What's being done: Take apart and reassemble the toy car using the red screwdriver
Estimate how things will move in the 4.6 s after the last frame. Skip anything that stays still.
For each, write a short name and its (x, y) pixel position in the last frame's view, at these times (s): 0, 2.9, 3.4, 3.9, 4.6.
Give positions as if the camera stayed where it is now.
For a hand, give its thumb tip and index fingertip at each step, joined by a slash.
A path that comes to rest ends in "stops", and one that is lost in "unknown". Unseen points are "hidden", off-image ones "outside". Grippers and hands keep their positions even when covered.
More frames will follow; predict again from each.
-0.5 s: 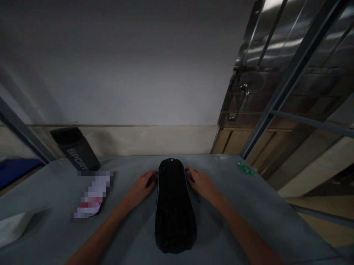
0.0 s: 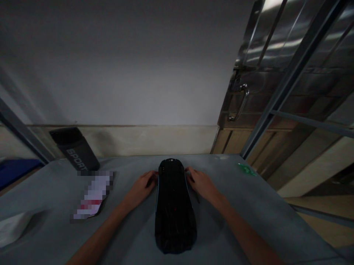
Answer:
red screwdriver: hidden hidden (192, 181) (192, 183) (190, 174)

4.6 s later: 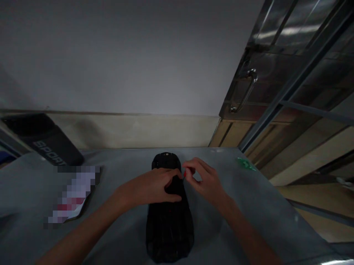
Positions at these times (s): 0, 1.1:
right hand: (189, 168)/(182, 169) (184, 170)/(177, 164)

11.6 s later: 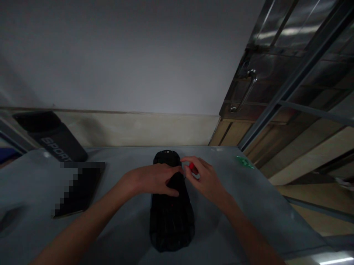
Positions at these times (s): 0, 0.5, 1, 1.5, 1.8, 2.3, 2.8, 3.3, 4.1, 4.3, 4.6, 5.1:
red screwdriver: (192, 167) (191, 167) (191, 167) (191, 167) (192, 167) (191, 167) (190, 166) (192, 168) (193, 167) (190, 167) (192, 162) (158, 172)
left hand: (177, 196)/(179, 182) (177, 195)/(178, 183) (178, 195)/(179, 183) (177, 196)/(179, 182) (178, 195)/(179, 182) (179, 192)/(180, 179) (109, 152)/(111, 149) (90, 166)/(100, 158) (151, 176)/(145, 152) (153, 179)/(147, 154) (156, 183)/(150, 156) (154, 181)/(151, 156)
right hand: (186, 167)/(179, 163) (187, 168)/(179, 163) (187, 169)/(178, 162) (187, 168)/(178, 162) (187, 166)/(178, 162) (187, 167)/(178, 163) (186, 166)/(179, 162) (185, 166)/(179, 164) (187, 166)/(181, 165) (189, 167)/(180, 163) (188, 162)/(186, 163) (153, 174)/(153, 177)

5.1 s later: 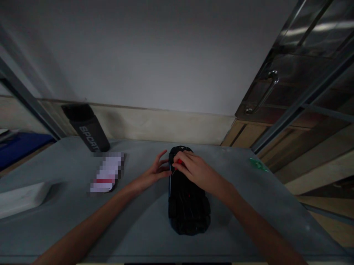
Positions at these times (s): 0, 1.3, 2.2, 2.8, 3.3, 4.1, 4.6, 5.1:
red screwdriver: (178, 163) (168, 159) (168, 159) (168, 159) (168, 158) (166, 162) hidden hidden
left hand: (171, 172)/(168, 149) (164, 156)/(163, 157) (167, 158)/(167, 154) (166, 160)/(163, 154) (163, 161)/(163, 154) (168, 170)/(166, 170) stops
right hand: (174, 164)/(174, 167) (171, 162)/(165, 157) (172, 164)/(166, 160) (172, 163)/(165, 159) (170, 161)/(166, 159) (168, 161)/(167, 162) stops

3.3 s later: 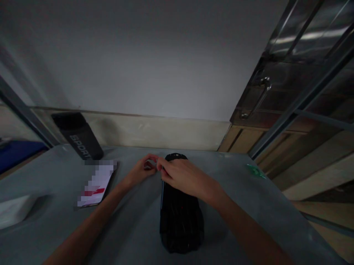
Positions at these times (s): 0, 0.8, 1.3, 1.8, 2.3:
left hand: (157, 170)/(157, 162) (162, 180)/(159, 180) stops

